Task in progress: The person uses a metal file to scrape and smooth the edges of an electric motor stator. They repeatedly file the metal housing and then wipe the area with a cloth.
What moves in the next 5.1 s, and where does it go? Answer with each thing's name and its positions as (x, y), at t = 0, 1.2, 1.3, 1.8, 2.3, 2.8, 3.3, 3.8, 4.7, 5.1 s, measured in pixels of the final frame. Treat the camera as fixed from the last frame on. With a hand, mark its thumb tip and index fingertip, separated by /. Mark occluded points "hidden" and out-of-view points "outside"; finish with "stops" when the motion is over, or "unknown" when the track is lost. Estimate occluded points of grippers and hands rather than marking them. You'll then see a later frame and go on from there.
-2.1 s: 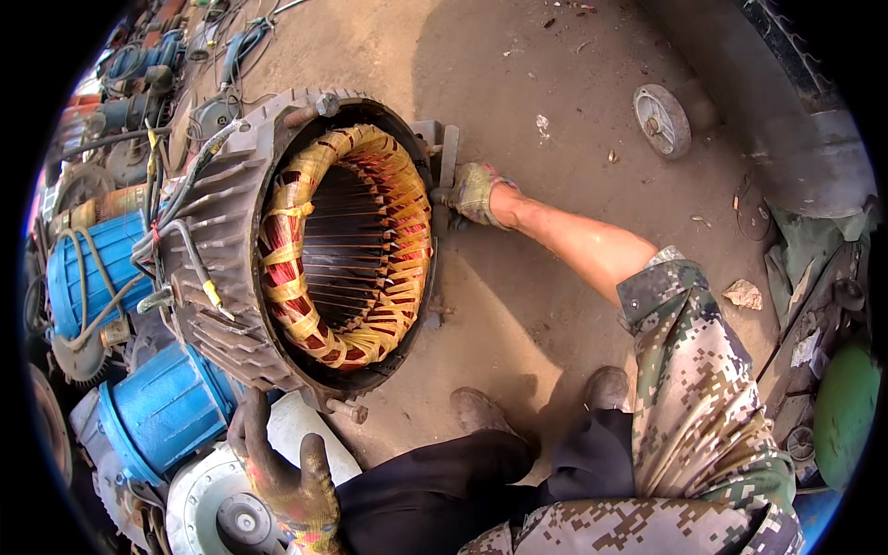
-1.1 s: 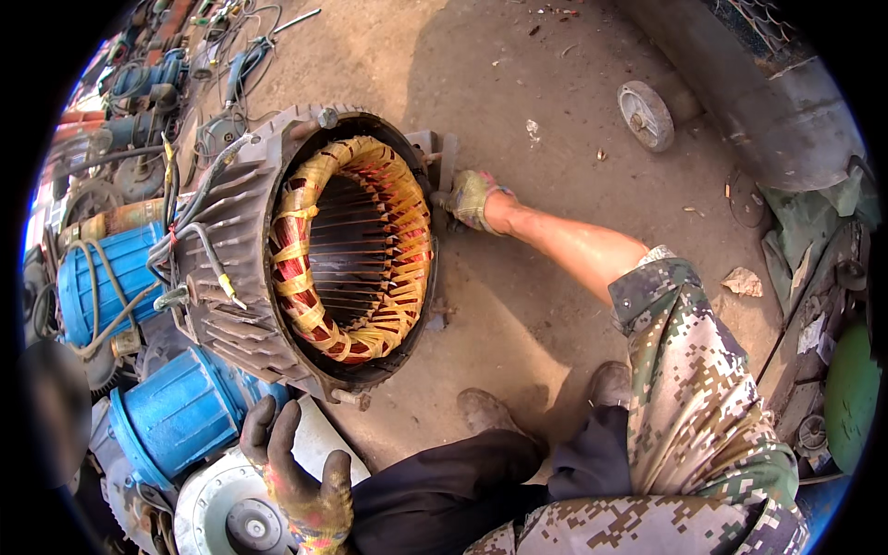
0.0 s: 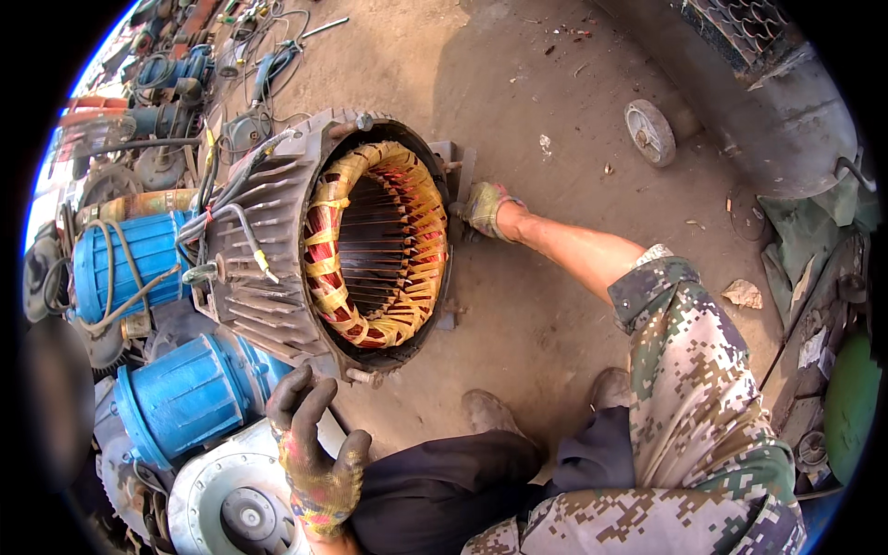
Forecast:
flat metal file: (462, 194) (465, 193) (465, 191) (474, 184) (475, 193) (477, 203) (486, 185) (468, 192) (473, 192) (471, 202)
left hand: (374, 434)/(324, 385) (366, 448)/(331, 401) (368, 449)/(331, 401) (376, 454)/(334, 405) (380, 460)/(336, 409) (390, 477)/(348, 424) (405, 485)/(366, 432) (408, 483)/(366, 431) (421, 480)/(379, 427) (416, 479)/(377, 428)
right hand: (464, 217)/(464, 213) (457, 207)/(476, 212) (457, 208)/(476, 212) (474, 211)/(473, 210) (471, 214)/(475, 214) (465, 213)/(469, 222) (485, 209)/(486, 202) (473, 215)/(471, 211) (491, 224)/(484, 219) (477, 223)/(473, 221)

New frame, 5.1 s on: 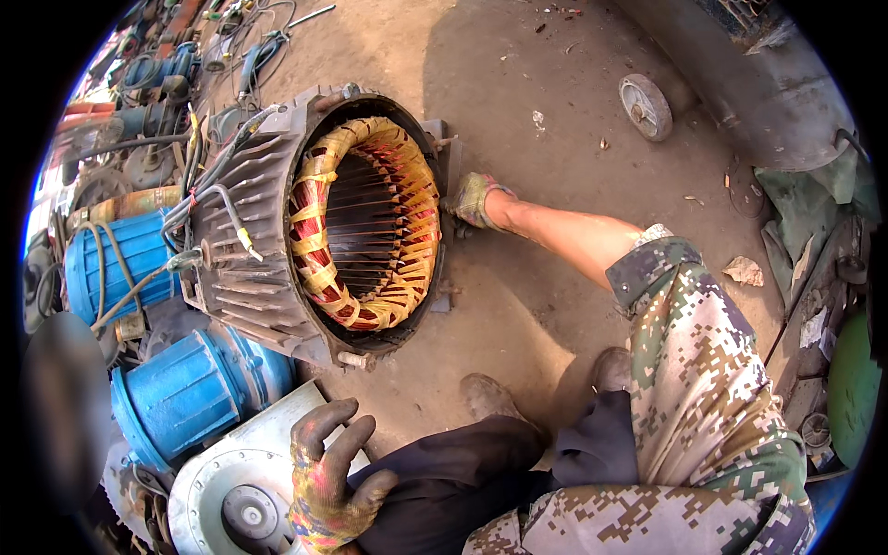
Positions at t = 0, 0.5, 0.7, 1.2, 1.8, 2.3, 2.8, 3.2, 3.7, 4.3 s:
flat metal file: (451, 189) (443, 215) (451, 191) (453, 222) (452, 200) (457, 208) (454, 226) (467, 215) (510, 159) (502, 169)
left hand: (405, 477)/(362, 425) (408, 473)/(366, 422) (413, 477)/(368, 424) (407, 465)/(366, 413) (402, 492)/(360, 439) (410, 490)/(364, 434) (406, 498)/(374, 439) (454, 478)/(445, 429) (489, 285)/(458, 249) (457, 203)/(482, 198)
right hand: (459, 210)/(454, 208) (446, 225)/(447, 228) (470, 203)/(467, 200) (462, 245)/(455, 246) (456, 222)/(452, 218) (447, 217)/(452, 226) (443, 235)/(451, 245) (459, 222)/(466, 233) (496, 168)/(502, 176) (487, 185)/(497, 190)

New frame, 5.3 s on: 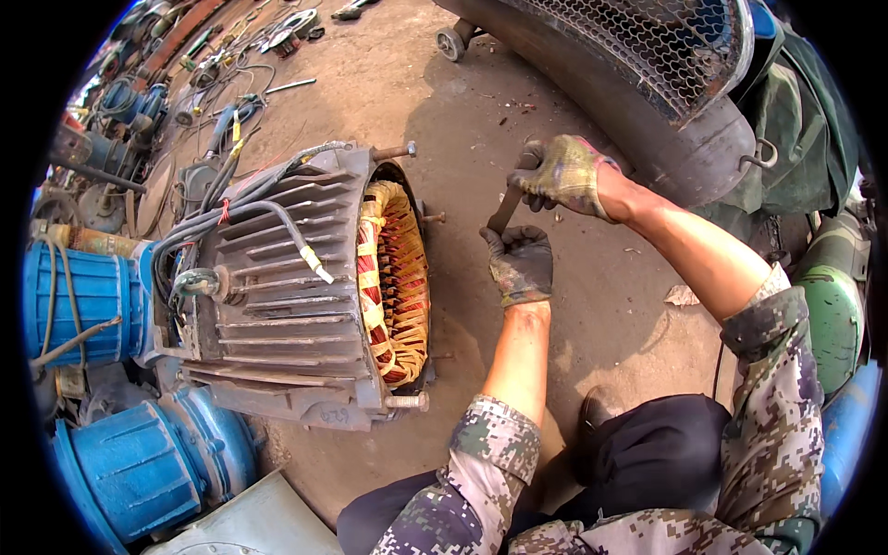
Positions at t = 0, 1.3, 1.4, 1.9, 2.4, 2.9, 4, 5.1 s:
flat metal file: (511, 197) (441, 259) (440, 259) (439, 248) hidden hidden hidden hidden
left hand: (474, 229)/(494, 230) (428, 257)/(443, 256) (428, 258)/(443, 259) (430, 245)/(447, 246) (433, 216)/(443, 196) (421, 216)/(428, 195) (413, 227)/(418, 209) (416, 226)/(418, 209)
right hand: (515, 177)/(523, 184) (467, 276)/(466, 280) (467, 275)/(466, 280) (476, 261)/(469, 259) (462, 200)/(459, 196) (443, 193)/(440, 190) (428, 197)/(438, 196) (429, 201)/(440, 195)

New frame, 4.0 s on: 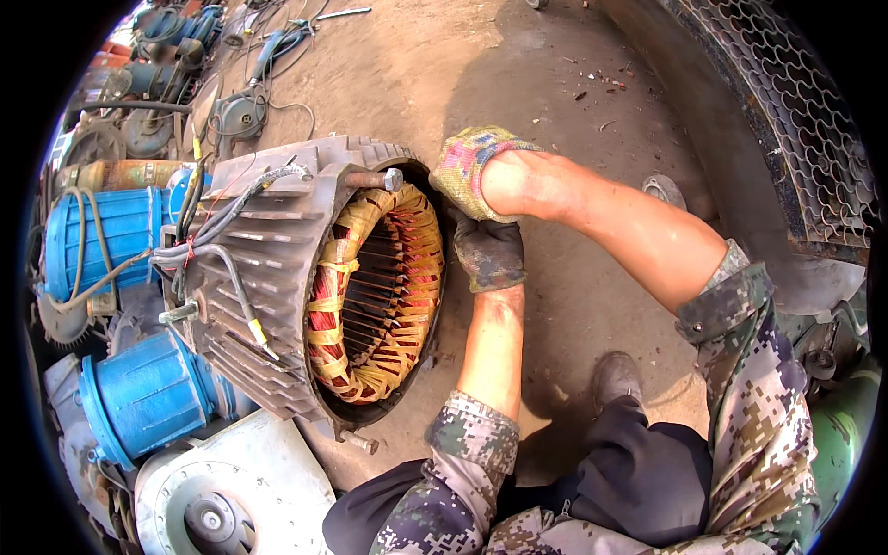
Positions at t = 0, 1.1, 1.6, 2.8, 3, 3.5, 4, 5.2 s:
left hand: (454, 206)/(464, 187) (457, 206)/(465, 186) (458, 213)/(464, 195) (461, 223)/(466, 204) (464, 210)/(472, 190) (479, 212)/(482, 192) (474, 212)/(471, 193) (482, 235)/(496, 223)
right hand: (463, 195)/(478, 191) (465, 198)/(480, 190) (475, 198)/(471, 192) (479, 211)/(476, 203) (472, 201)/(471, 195) (467, 204)/(481, 202) (454, 193)/(469, 189) (507, 223)/(497, 212)

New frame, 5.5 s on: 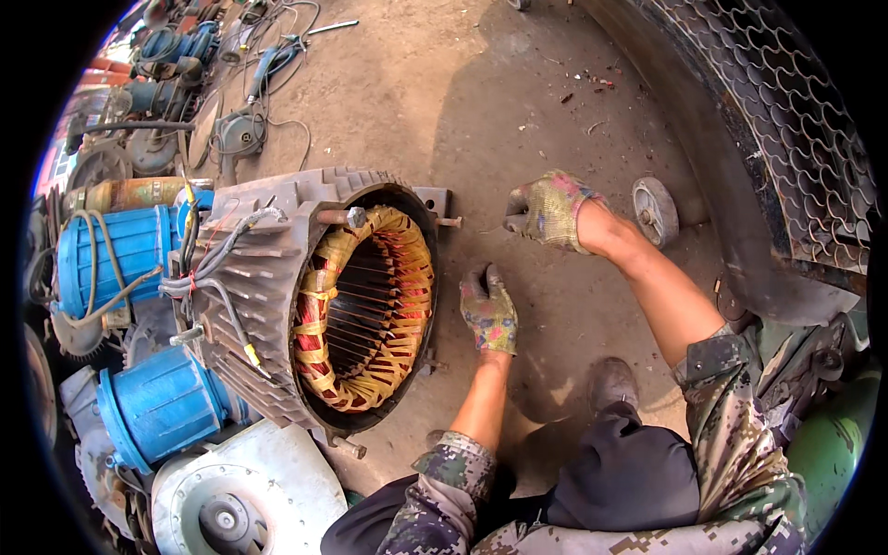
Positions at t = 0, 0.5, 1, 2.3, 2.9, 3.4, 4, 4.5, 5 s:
flat metal file: hidden (501, 208) (500, 251) (477, 223) (441, 197) (437, 197) (424, 205) (425, 201) (428, 196)
left hand: (500, 266)/(495, 266) (497, 267)/(455, 257) (461, 256)/(476, 247) (457, 216)/(463, 211) (463, 222)/(452, 215) (514, 411)/(513, 362) (309, 409)/(242, 360) (303, 408)/(237, 351) unknown
right hand: (516, 225)/(524, 217) (526, 206)/(533, 209) (506, 250)/(519, 242) (504, 240)/(499, 225) (446, 214)/(431, 186) (436, 208)/(419, 183) (440, 211)/(422, 182) (445, 213)/(427, 191) (437, 203)/(422, 179)

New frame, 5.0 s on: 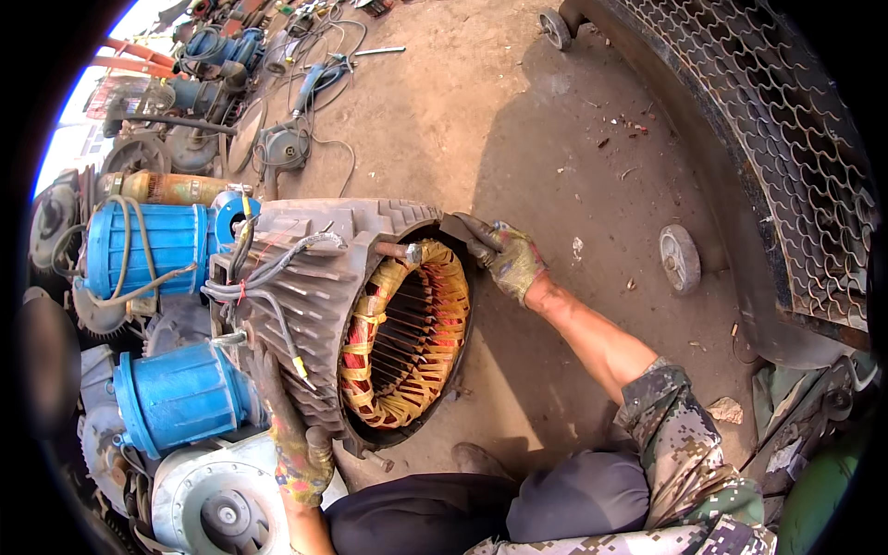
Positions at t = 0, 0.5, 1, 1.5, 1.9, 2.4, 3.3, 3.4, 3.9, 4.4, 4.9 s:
flat metal file: (466, 233) (481, 238) (459, 232) (471, 236) (469, 240) (482, 238) (477, 215) (465, 220) (466, 232) (463, 236) (449, 232)
right hand: (474, 241)/(462, 216) (511, 244)/(480, 223) (474, 246)/(462, 217) (478, 246)/(467, 221) (478, 253)/(469, 225) (487, 244)/(475, 236) (466, 228)/(468, 206) (463, 230)/(462, 208) (460, 240)/(460, 218) (464, 243)/(462, 225) (455, 243)/(454, 220)

